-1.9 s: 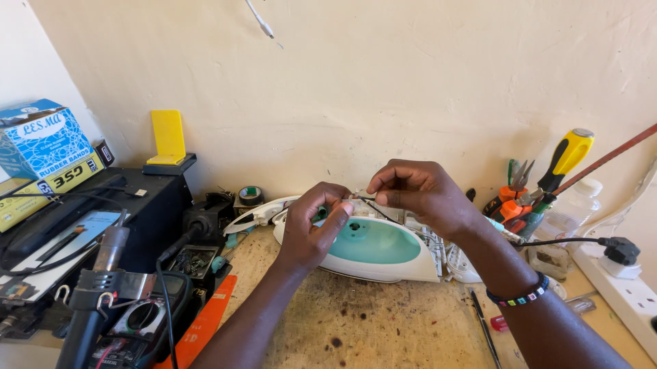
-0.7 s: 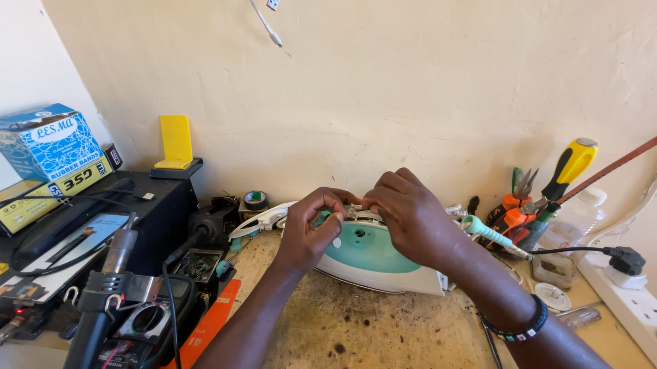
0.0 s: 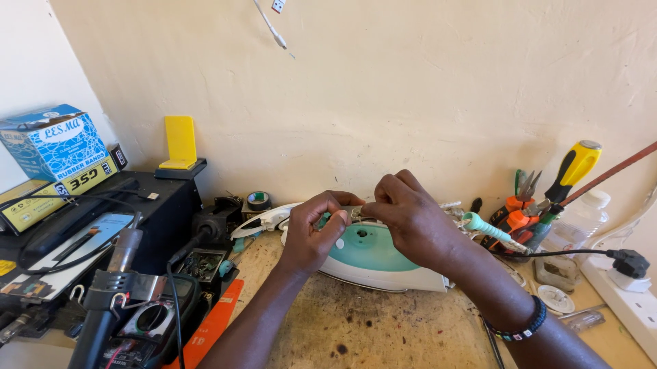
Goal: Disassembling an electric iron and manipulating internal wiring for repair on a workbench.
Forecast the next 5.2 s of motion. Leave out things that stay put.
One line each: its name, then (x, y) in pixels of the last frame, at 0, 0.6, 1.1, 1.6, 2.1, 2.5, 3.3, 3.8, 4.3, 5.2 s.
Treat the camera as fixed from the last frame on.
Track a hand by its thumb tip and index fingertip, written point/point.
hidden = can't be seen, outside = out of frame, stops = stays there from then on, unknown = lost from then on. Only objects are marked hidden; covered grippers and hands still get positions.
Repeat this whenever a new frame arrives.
thin black wire with metal connector: (358, 212) (358, 218) (359, 222) (358, 226) (359, 226) (360, 228) (365, 228) (372, 223) (372, 224) (365, 218)
left hand: (346, 215)/(351, 225) (346, 223)/(343, 236) (346, 227)/(338, 243) (345, 226)/(343, 240) (345, 224)/(343, 238) (347, 225)/(340, 239) (345, 224)/(342, 237) (354, 221)/(364, 210) (349, 213)/(359, 214) (345, 218)/(357, 199)
right hand: (379, 207)/(366, 217) (371, 213)/(364, 219) (366, 219)/(363, 212) (363, 219)/(369, 227) (365, 220)/(367, 233) (364, 224)/(342, 217) (358, 215)/(348, 221) (368, 213)/(354, 208) (374, 216)/(362, 210) (376, 216)/(368, 208)

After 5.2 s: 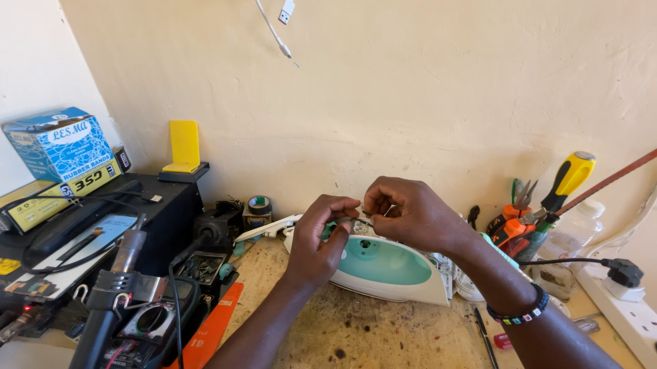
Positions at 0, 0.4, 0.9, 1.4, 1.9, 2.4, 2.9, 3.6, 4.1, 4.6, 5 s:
thin black wire with metal connector: (364, 222) (372, 226) (374, 228) (376, 226) (376, 226) (367, 219) (377, 230) (375, 228) (375, 229) (375, 233) (368, 220)
left hand: (345, 223)/(357, 204) (340, 231)/(358, 218) (349, 226)/(363, 214) (350, 216)/(359, 213) (344, 212)/(352, 213) (349, 222)/(353, 225) (358, 232)/(359, 234) (356, 231)/(359, 231) (359, 230)/(361, 231) (359, 217)/(360, 233) (363, 213)/(364, 206)
right hand: (375, 221)/(367, 213) (377, 216)/(367, 205) (375, 221)/(362, 203) (378, 213)/(371, 201) (386, 198)/(381, 190) (370, 216)/(368, 208) (365, 227)/(362, 215) (367, 221)/(366, 216) (371, 221)/(365, 217) (372, 220)/(365, 218) (373, 219)/(370, 217)

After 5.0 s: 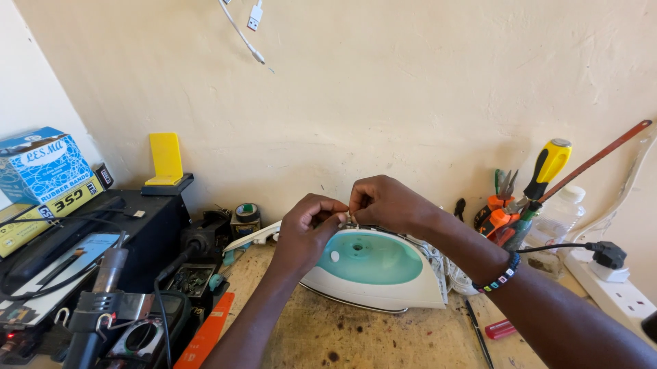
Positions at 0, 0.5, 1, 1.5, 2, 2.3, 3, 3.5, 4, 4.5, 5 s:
left hand: (345, 216)/(346, 209) (340, 219)/(342, 212) (339, 219)/(342, 214) (339, 220)/(344, 215) (337, 220)/(342, 215) (332, 228)/(340, 222) (342, 214)/(347, 218) (339, 213)/(345, 221) (345, 218)/(345, 220) (340, 218)/(347, 217) (337, 223)/(344, 219)
right hand: (357, 221)/(354, 219) (357, 214)/(345, 216) (357, 219)/(347, 221) (359, 214)/(349, 223) (360, 215)/(352, 225) (352, 220)/(341, 216) (361, 234)/(350, 227) (371, 235)/(350, 220) (365, 221)/(345, 227) (363, 216)/(342, 227) (384, 216)/(345, 228)

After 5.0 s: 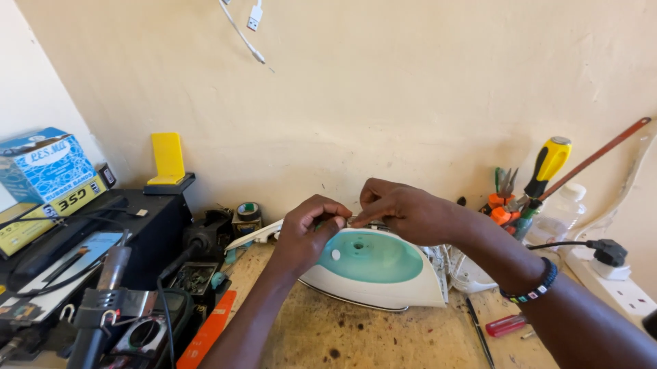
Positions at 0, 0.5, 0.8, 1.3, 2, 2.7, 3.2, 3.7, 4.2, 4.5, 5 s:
thin black wire with metal connector: (354, 223) (359, 221) (355, 223) (355, 225) (369, 227) (377, 225) (397, 228) (393, 228) (390, 227) stops
left hand: (341, 221)/(347, 217) (336, 223)/(349, 220) (336, 222)/(349, 220) (337, 222)/(348, 221) (338, 224)/(351, 223) (357, 221)/(364, 214) (381, 231)/(394, 222) (385, 239)/(393, 234) (383, 238)/(397, 231) (379, 237)/(393, 221) (372, 238)/(388, 226)
right hand: (387, 214)/(348, 226) (375, 213)/(365, 220) (377, 218)/(356, 227) (376, 216)/(346, 226) (381, 208)/(370, 211) (429, 201)/(415, 195) (426, 242)/(415, 235) (422, 245)/(406, 237) (440, 235)/(429, 215) (459, 258)/(443, 254) (436, 274)/(434, 268)

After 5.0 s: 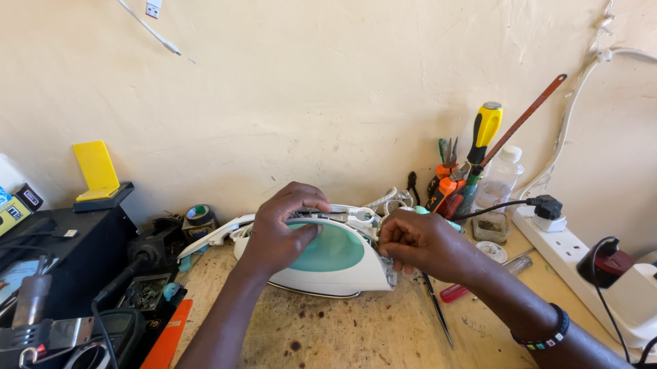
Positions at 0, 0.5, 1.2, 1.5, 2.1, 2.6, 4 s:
white and teal electric iron: (318, 255) (310, 271) (309, 280) (310, 278) (309, 273) (311, 271) (305, 286)
braided power cord with teal sleeve: (423, 211) (423, 211) (423, 211) (423, 211) (423, 211) (423, 211) (400, 255)
left hand: (318, 225)/(330, 211) (304, 243)/(306, 225) (310, 253)/(336, 246) (346, 315)/(351, 292) (317, 316)/(339, 291) (320, 311)/(333, 291) (267, 200)/(285, 220)
right hand: (386, 252)/(384, 246) (359, 291)/(363, 287) (355, 300)/(366, 296) (359, 293)/(362, 294) (355, 286)/(357, 290) (352, 280)/(369, 289) (377, 279)/(368, 273)

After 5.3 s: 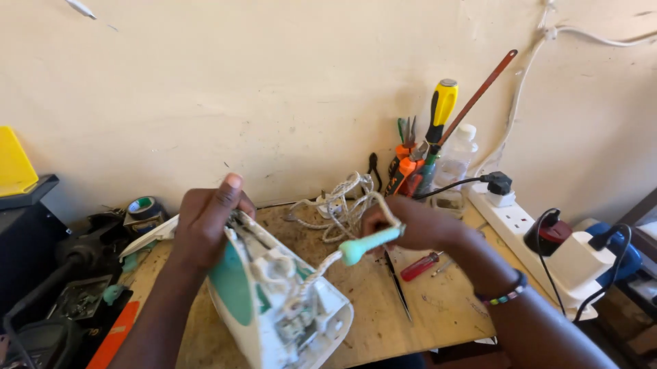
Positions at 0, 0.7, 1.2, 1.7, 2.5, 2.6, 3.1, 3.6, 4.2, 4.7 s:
white and teal electric iron: (269, 297) (271, 266) stops
braided power cord with teal sleeve: (364, 244) (356, 212) (339, 200) (320, 197) (285, 190) stops
white plastic iron handle cover: (156, 234) (156, 234) (156, 234) (156, 234) (184, 243) (186, 258) (240, 277) stops
left hand: (233, 177)/(255, 223) (261, 172)/(261, 204) (279, 168)/(278, 185) (317, 153)/(327, 149) (298, 164)/(304, 171) (296, 165)/(301, 171) (291, 164)/(295, 173) (287, 167)/(294, 179) stops
right hand: (374, 236)/(371, 247) (330, 181)/(317, 182) (331, 154)/(322, 150) (222, 178)/(222, 185) (199, 222)/(202, 237) (204, 225)/(206, 243) (177, 234)/(165, 246) (179, 230)/(164, 249) (170, 225)/(154, 247) (169, 235)/(157, 255)

